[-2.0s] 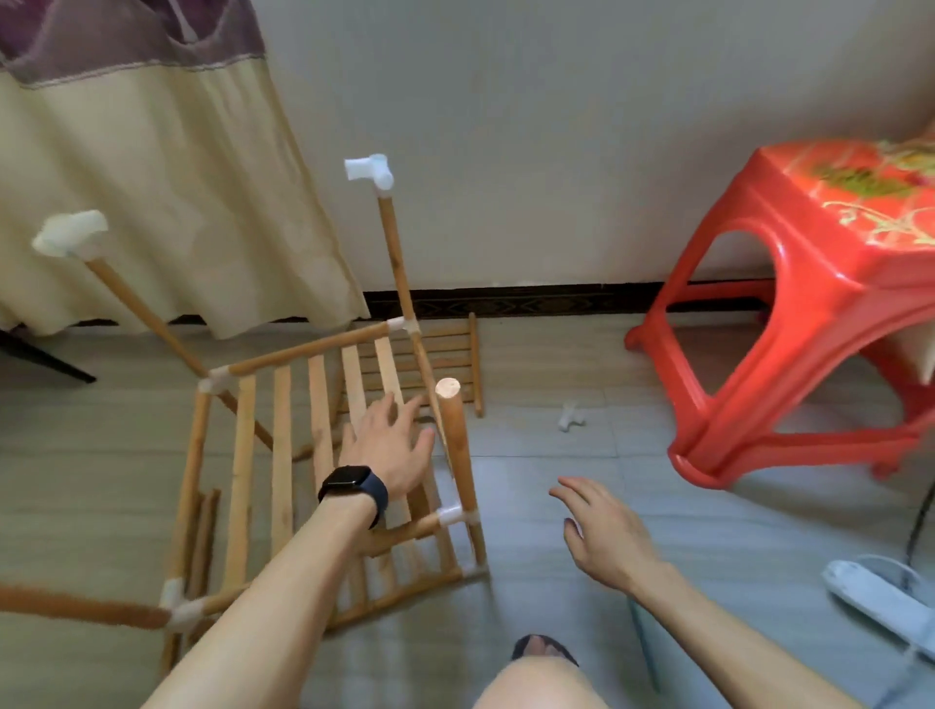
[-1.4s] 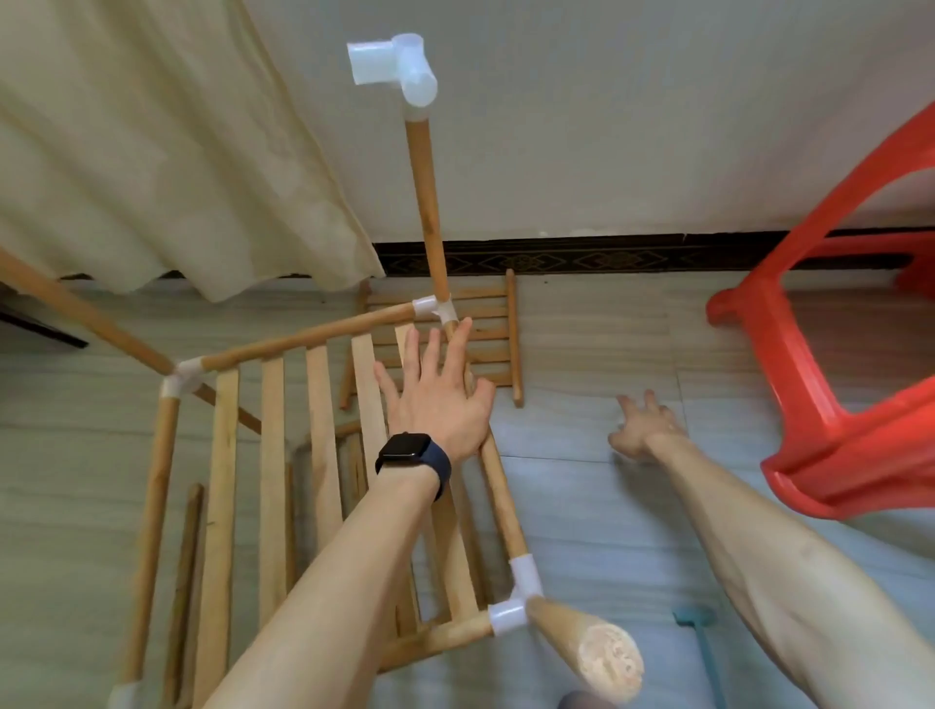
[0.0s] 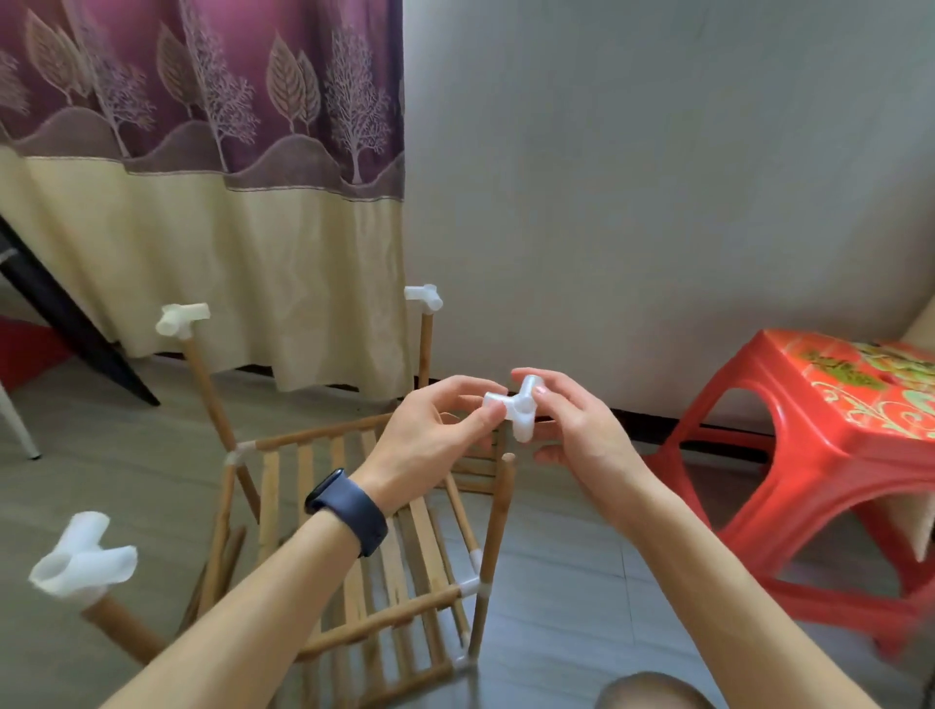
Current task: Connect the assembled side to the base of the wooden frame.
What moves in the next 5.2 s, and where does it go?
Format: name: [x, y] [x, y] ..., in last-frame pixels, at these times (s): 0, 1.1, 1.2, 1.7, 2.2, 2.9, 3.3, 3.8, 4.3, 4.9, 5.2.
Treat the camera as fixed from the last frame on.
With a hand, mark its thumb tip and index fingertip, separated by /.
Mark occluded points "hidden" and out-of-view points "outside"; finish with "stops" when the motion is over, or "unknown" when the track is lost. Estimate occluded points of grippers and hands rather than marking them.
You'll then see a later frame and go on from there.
white plastic corner connector: [517, 408] [498, 450] [503, 449] [501, 454] [514, 460] [601, 483] [604, 488] [611, 493] hidden hidden hidden
wooden rack frame: [358, 548] [358, 548] [358, 548] [358, 548] [347, 528] [424, 520] [427, 512] [437, 529] stops
wooden rod: [231, 556] [231, 556] [231, 556] [231, 556] [231, 556] [231, 556] [231, 556] [231, 556] [231, 556] [221, 607] [236, 610]
left hand: [504, 402]/[509, 392] [458, 423]/[467, 448] [433, 430]/[446, 452] [434, 547]/[410, 506] [442, 559]/[419, 513] [507, 572]/[485, 519] [481, 558]/[475, 507] [259, 391]/[257, 357] [187, 659]/[175, 635] outside/[203, 708] outside
right hand: [534, 383]/[508, 377] [502, 423]/[485, 436] [511, 407]/[481, 436] [496, 441]/[495, 494] [509, 448]/[510, 499] [598, 470]/[593, 523] [621, 465]/[589, 477] [361, 455]/[358, 450] [298, 584]/[300, 545] [304, 581]/[309, 550] [303, 582]/[310, 555]

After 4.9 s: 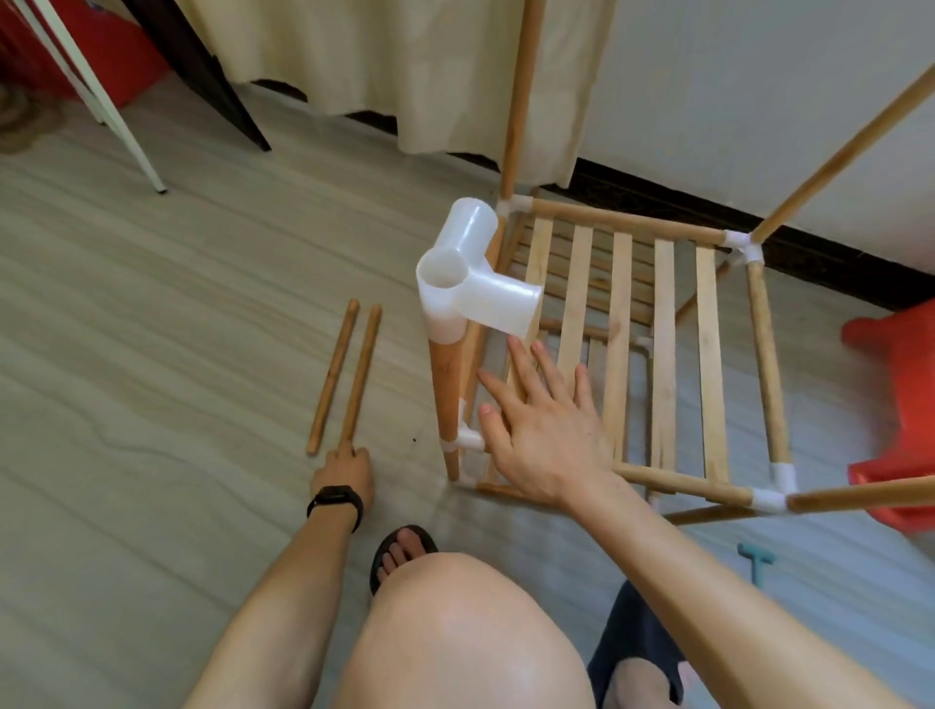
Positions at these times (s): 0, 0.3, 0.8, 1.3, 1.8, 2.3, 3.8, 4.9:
wooden rack frame: [614, 358] [614, 358] [614, 358] [624, 377] [691, 476] [691, 476] [707, 444] [729, 442]
wooden rod: [361, 377] [374, 383] [372, 398] [371, 348] [303, 109] outside [721, 327] [801, 284]
left hand: [356, 467]/[356, 459] [360, 475]/[362, 461] [376, 469]/[364, 462] [305, 399]/[334, 411] [167, 215]/[232, 219] unknown
right hand: [487, 397]/[482, 359] [486, 398]/[481, 364] [492, 404]/[483, 382] [586, 526]/[559, 463] [889, 389]/[873, 341] unknown

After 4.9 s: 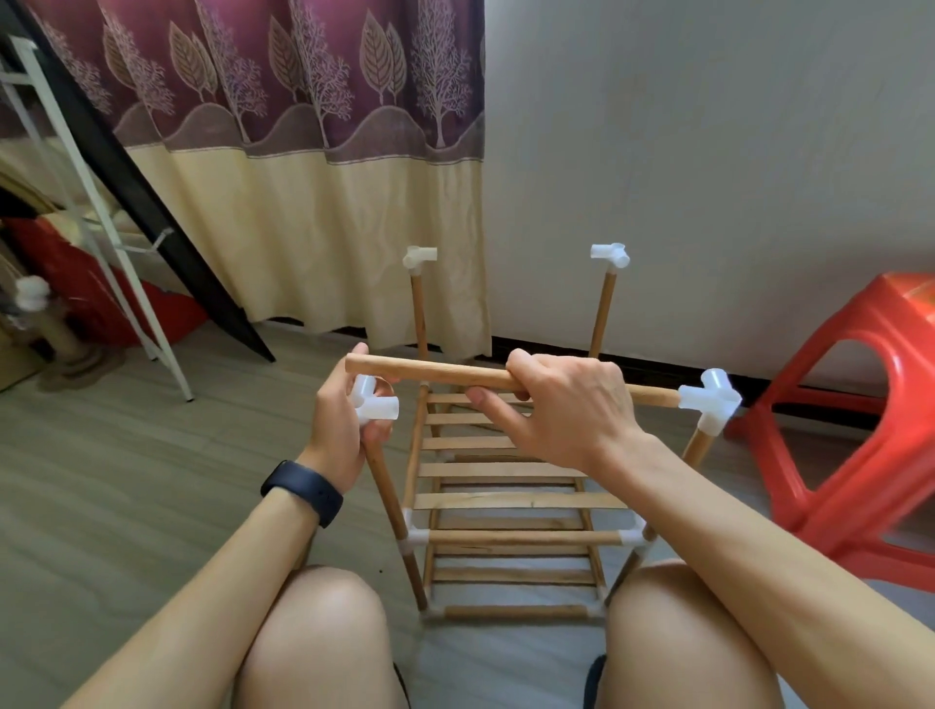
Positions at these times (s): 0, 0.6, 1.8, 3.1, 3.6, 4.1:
white plastic corner connector: [713, 398] [713, 398] [713, 398] [701, 376] [710, 372] [684, 368]
wooden rack frame: [514, 471] [518, 470] [517, 478] [521, 460] [516, 470] [492, 485]
wooden rod: [511, 382] [522, 392] [540, 410] [537, 405] [547, 410] [524, 425]
left hand: [361, 350]/[388, 351] [360, 346]/[386, 380] [377, 365]/[374, 400] [388, 389]/[383, 409] [410, 406]/[412, 430] [386, 463]/[394, 474]
right hand: [473, 385]/[525, 396] [490, 397]/[544, 408] [504, 413]/[564, 428] [674, 379]/[700, 410] [679, 354]/[689, 366] [655, 344]/[666, 349]

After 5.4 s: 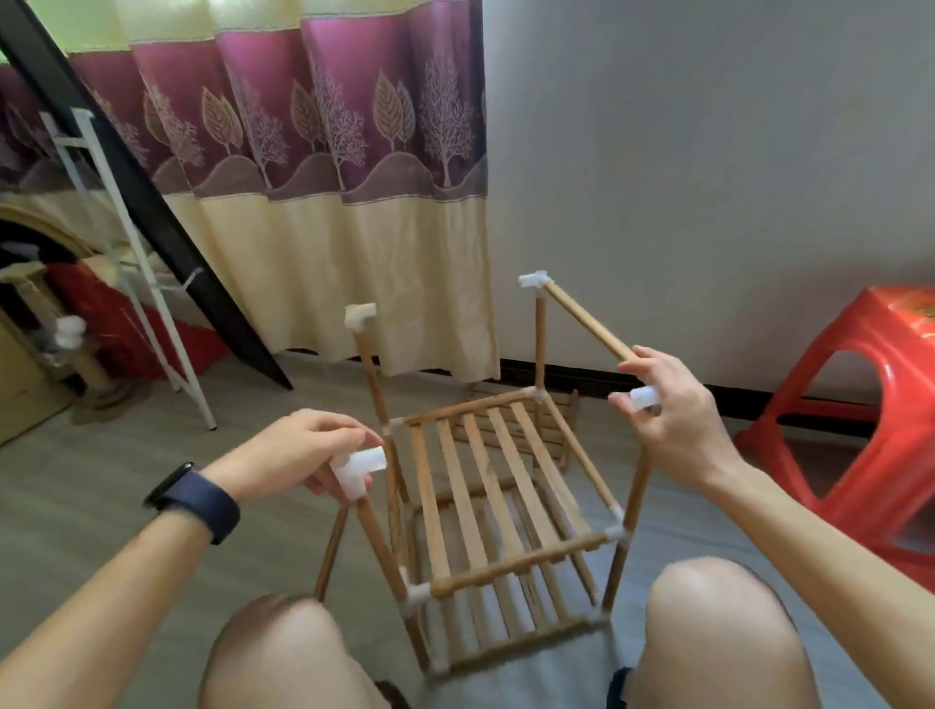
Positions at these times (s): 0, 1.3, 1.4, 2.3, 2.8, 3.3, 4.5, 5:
white plastic corner connector: [535, 279] [385, 296] [362, 304] [339, 294] stops
wooden rack frame: [489, 490] [473, 480] [471, 476] [451, 443] [429, 446] [440, 450] stops
wooden rod: [589, 322] [475, 286] [451, 286] [424, 275] stops
wooden rod: [332, 551] [332, 551] [332, 551] [332, 551] [332, 551] [332, 551] [250, 416] [450, 345]
left hand: [364, 429]/[382, 441] [320, 395]/[328, 411] [335, 403]/[338, 427] [319, 402]/[331, 411] [322, 410]/[332, 415] [323, 566]/[301, 559] [224, 517]/[226, 490] [300, 383]/[306, 350]
right hand: [614, 399]/[619, 370] [574, 420]/[560, 429] [588, 387]/[572, 388] [560, 362]/[564, 393] [438, 421]/[443, 400] [353, 538]/[342, 503] [353, 475]/[364, 452] [443, 327]/[425, 337]

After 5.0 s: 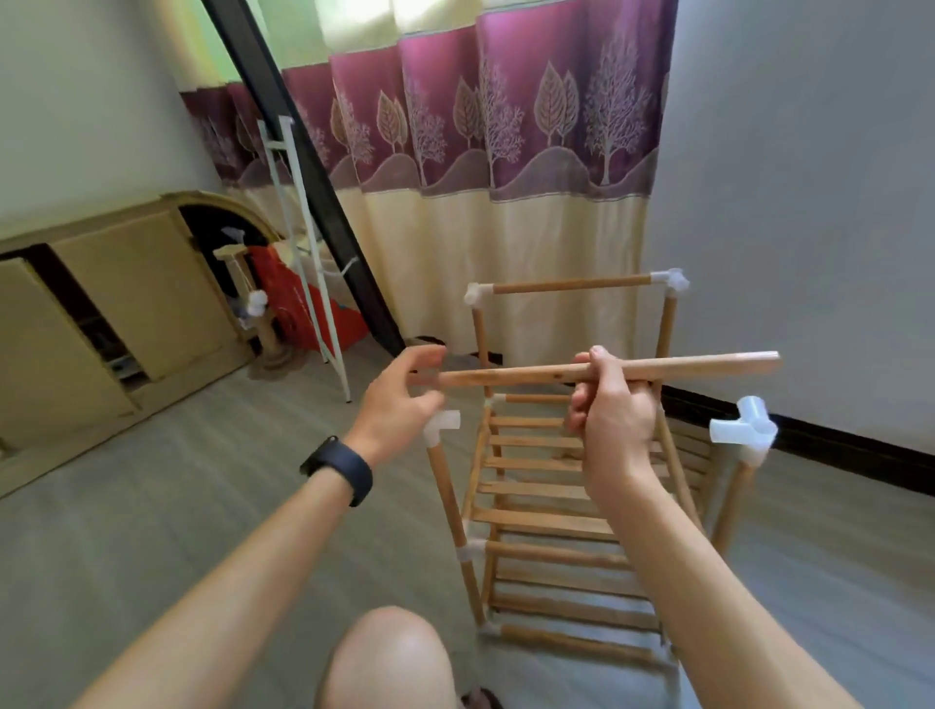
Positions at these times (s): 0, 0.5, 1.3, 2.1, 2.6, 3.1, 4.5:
wooden rack frame: [562, 490] [562, 485] [563, 486] [584, 511] [579, 520] [580, 521] [569, 492]
wooden rod: [602, 371] [635, 421] [591, 419] [552, 420] [554, 419] [559, 424] [573, 433]
left hand: [437, 388]/[446, 355] [440, 401]/[448, 412] [437, 401]/[445, 409] [704, 452]/[733, 389] [720, 441]/[685, 406] [730, 439]/[678, 418] [436, 402]/[453, 400]
right hand: [599, 352]/[576, 360] [630, 401]/[609, 409] [578, 400]/[554, 414] [744, 394]/[703, 414] [768, 400]/[743, 437] [763, 399]/[733, 439] [718, 420]/[728, 438]

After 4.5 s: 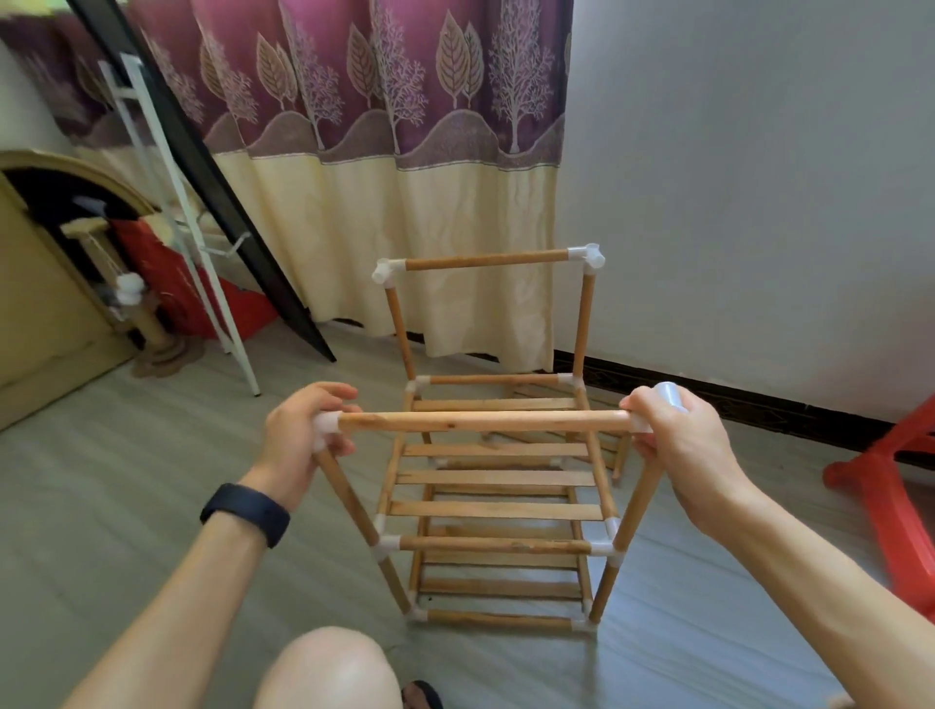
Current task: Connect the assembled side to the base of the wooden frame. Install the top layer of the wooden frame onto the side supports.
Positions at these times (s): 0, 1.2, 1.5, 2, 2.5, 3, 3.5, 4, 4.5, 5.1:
white plastic corner connector: [387, 272] [332, 282] [227, 295] [242, 280] stops
wooden rack frame: [494, 471] [440, 481] [349, 476] [349, 438] [368, 445] [350, 463] stops
wooden rod: [486, 259] [429, 264] [327, 270] [334, 256] stops
wooden rod: [485, 421] [403, 439] [287, 420] [296, 369] [323, 376] [433, 346] stops
slatted wooden shelf panel: [548, 431] [548, 431] [548, 431] [548, 431] [548, 431] [548, 431] [548, 431] [574, 416] [613, 436] [712, 291]
left hand: [333, 399]/[353, 396] [281, 422]/[289, 438] [185, 433]/[198, 443] [203, 400]/[217, 404] [209, 379]/[207, 355] [584, 448]/[609, 410] [573, 504]/[577, 478] [560, 459]/[568, 448] [627, 478]/[622, 469] [679, 390]/[690, 379]
right hand: [625, 396]/[634, 415] [566, 386]/[586, 413] [466, 359]/[480, 386] [467, 336]/[475, 358] [477, 335]/[476, 341] [645, 515]/[638, 487] [645, 563]/[654, 540] [637, 570]/[653, 544] [672, 534]/[664, 535] [807, 389]/[779, 426]

